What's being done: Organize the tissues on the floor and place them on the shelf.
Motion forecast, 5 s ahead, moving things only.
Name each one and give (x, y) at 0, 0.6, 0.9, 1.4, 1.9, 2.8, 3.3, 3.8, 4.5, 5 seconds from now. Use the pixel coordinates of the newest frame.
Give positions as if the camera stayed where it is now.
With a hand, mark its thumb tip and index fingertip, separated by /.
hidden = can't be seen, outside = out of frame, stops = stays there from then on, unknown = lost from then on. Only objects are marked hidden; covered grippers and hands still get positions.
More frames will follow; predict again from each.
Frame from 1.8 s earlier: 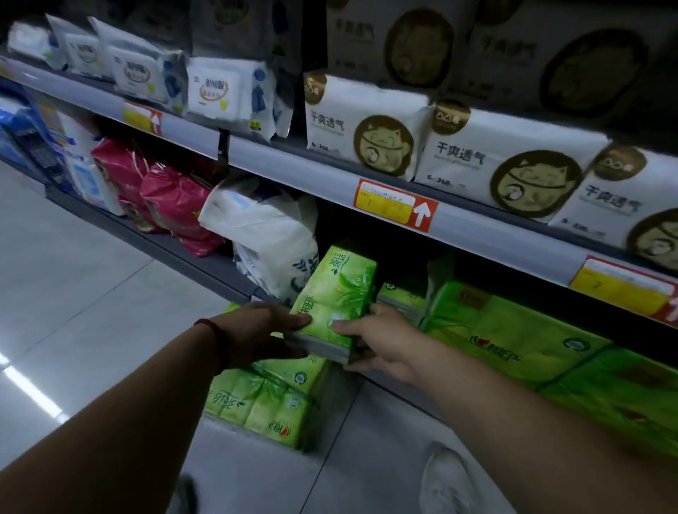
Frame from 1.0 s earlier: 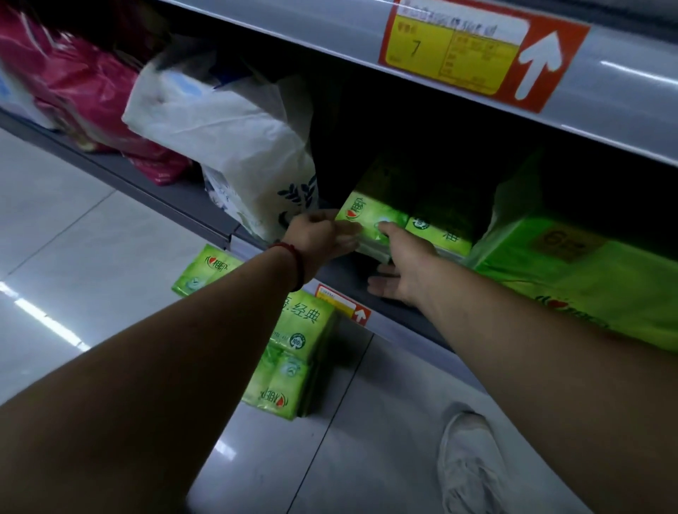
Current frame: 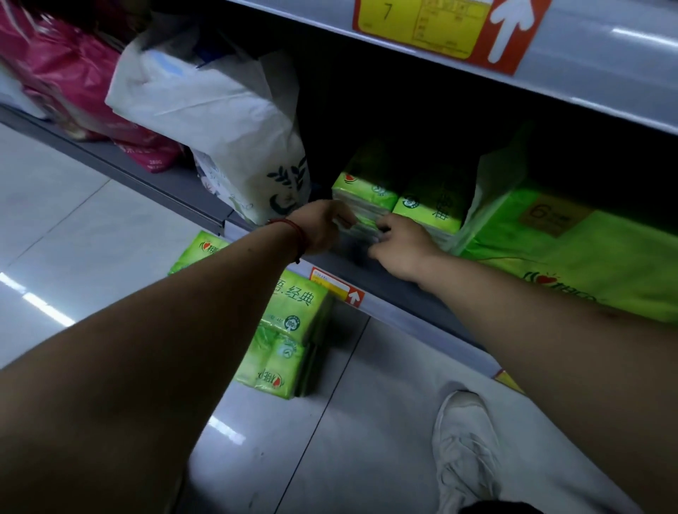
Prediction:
green tissue pack: (278, 297) (256, 286) (245, 284) outside hidden hidden hidden hidden hidden hidden
left hand: (328, 227)/(349, 224) (187, 266)/(163, 255) (175, 261)/(174, 282) outside unknown
right hand: (372, 251)/(376, 222) (305, 291)/(320, 300) (263, 290)/(285, 290) outside/(91, 143) unknown

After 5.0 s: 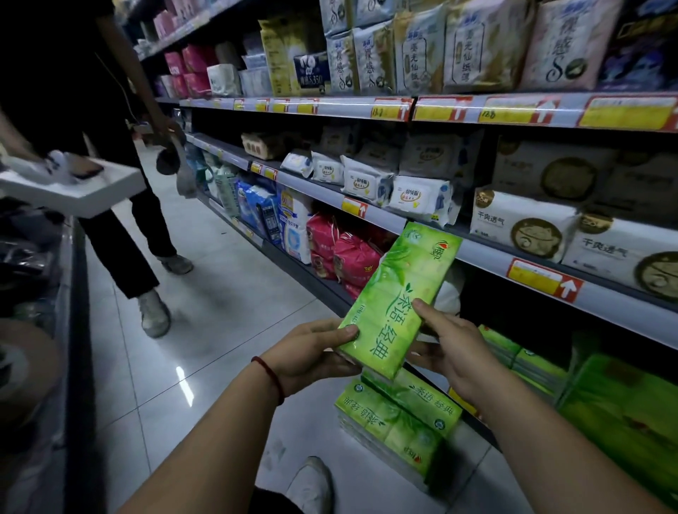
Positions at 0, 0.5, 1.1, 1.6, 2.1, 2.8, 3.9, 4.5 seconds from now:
green tissue pack: (400, 299) (390, 327) (462, 336) (523, 361) (545, 359) (548, 349) (550, 359) (550, 359)
left hand: (356, 333)/(365, 332) (366, 343)/(367, 352) (447, 353)/(439, 347) (509, 370)/(508, 363) (533, 362)/(520, 351) (534, 384)/(535, 365) (331, 385)/(321, 369) (346, 400)/(334, 391)
right hand: (412, 302)/(405, 308) (390, 354)/(392, 353) (468, 346)/(477, 349) (520, 375)/(534, 368) (557, 395)/(556, 400) (546, 378)/(542, 371) (428, 403)/(437, 402) (399, 431)/(407, 432)

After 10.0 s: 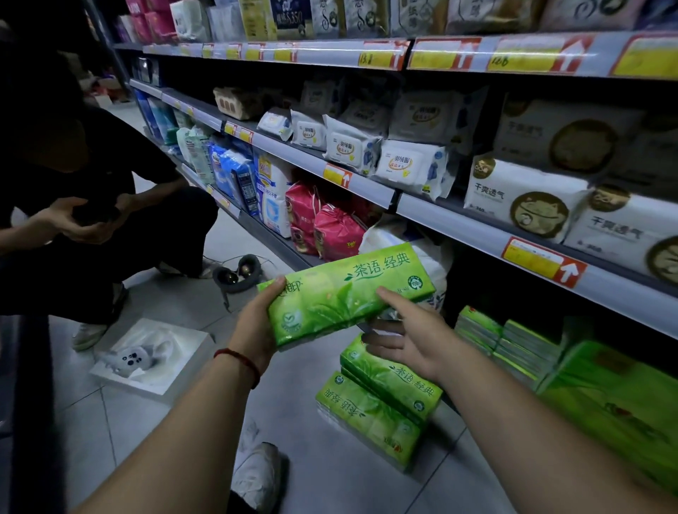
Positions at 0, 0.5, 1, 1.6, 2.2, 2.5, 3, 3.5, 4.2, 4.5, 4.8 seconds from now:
green tissue pack: (345, 294) (420, 297) (472, 323) (485, 307) (488, 302) (486, 310) stops
green tissue pack: (390, 378) (390, 378) (390, 378) (390, 378) (390, 378) (390, 378) (390, 378) (385, 381) (360, 281) (340, 261) (348, 270)
left hand: (288, 280)/(301, 284) (387, 323)/(385, 333) (448, 341)/(445, 345) (463, 309)/(466, 311) (461, 332)/(477, 323) (449, 337)/(456, 337) (373, 364)/(356, 354) (360, 346)/(339, 351) (311, 259)/(309, 257) (261, 262)/(271, 258) (265, 274)/(269, 266)
right hand: (369, 294)/(373, 308) (409, 325)/(422, 309) (472, 333)/(476, 330) (499, 343)/(491, 345) (498, 341)/(490, 327) (481, 348)/(485, 334) (425, 402)/(440, 402) (401, 399)/(420, 403) (412, 300)/(421, 298) (406, 277)/(424, 249) (418, 285)/(433, 250)

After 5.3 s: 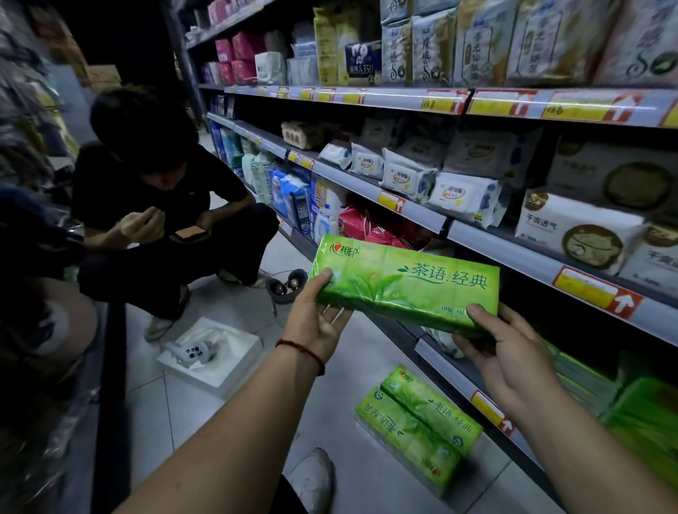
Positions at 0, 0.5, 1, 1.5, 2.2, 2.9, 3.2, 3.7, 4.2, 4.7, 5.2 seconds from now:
green tissue pack: (405, 284) (393, 283) (384, 285) (372, 303) (404, 320) (443, 327) (477, 340) (558, 369) (594, 368) (590, 357) (589, 356)
left hand: (336, 274)/(337, 274) (356, 276)/(358, 275) (373, 288)/(372, 284) (352, 276)/(360, 285) (400, 302)/(401, 317) (423, 340)/(421, 342) (461, 349)/(457, 354) (544, 364)/(544, 374) (589, 373)/(567, 361) (587, 368)/(558, 348) (568, 385)/(583, 373)
right hand: (469, 309)/(474, 294) (460, 306)/(464, 296) (442, 315)/(443, 307) (418, 318)/(402, 323) (424, 314)/(417, 326) (452, 334)/(447, 339) (484, 377)/(482, 381) (564, 387)/(564, 389) (614, 371)/(623, 391) (610, 364)/(600, 387) (590, 391)/(586, 389)

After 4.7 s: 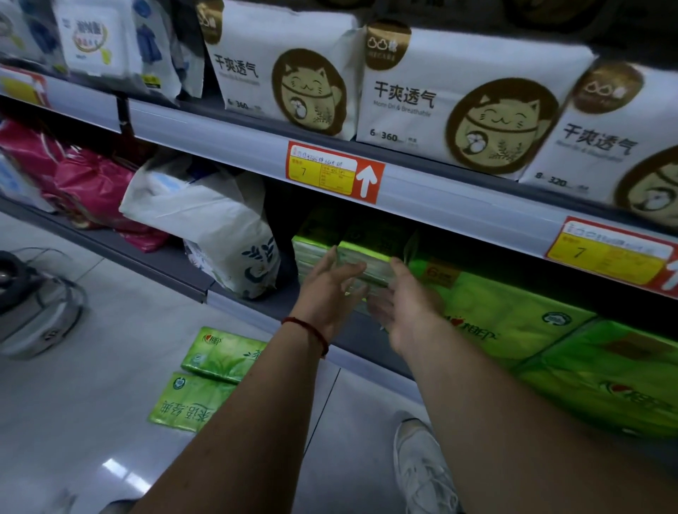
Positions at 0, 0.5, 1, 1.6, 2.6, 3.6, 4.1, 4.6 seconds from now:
green tissue pack: (231, 356) (231, 356) (231, 356) (231, 356) (238, 357) outside outside outside
left hand: (365, 269)/(340, 252) (356, 291)/(369, 270) (306, 303)/(313, 275) (194, 351)/(183, 335) (202, 337)/(181, 340) outside outside outside
right hand: (384, 255)/(383, 281) (375, 290)/(372, 288) (350, 299)/(366, 286) (279, 375)/(290, 359) (253, 364)/(275, 358) outside/(38, 289) outside/(30, 297) outside

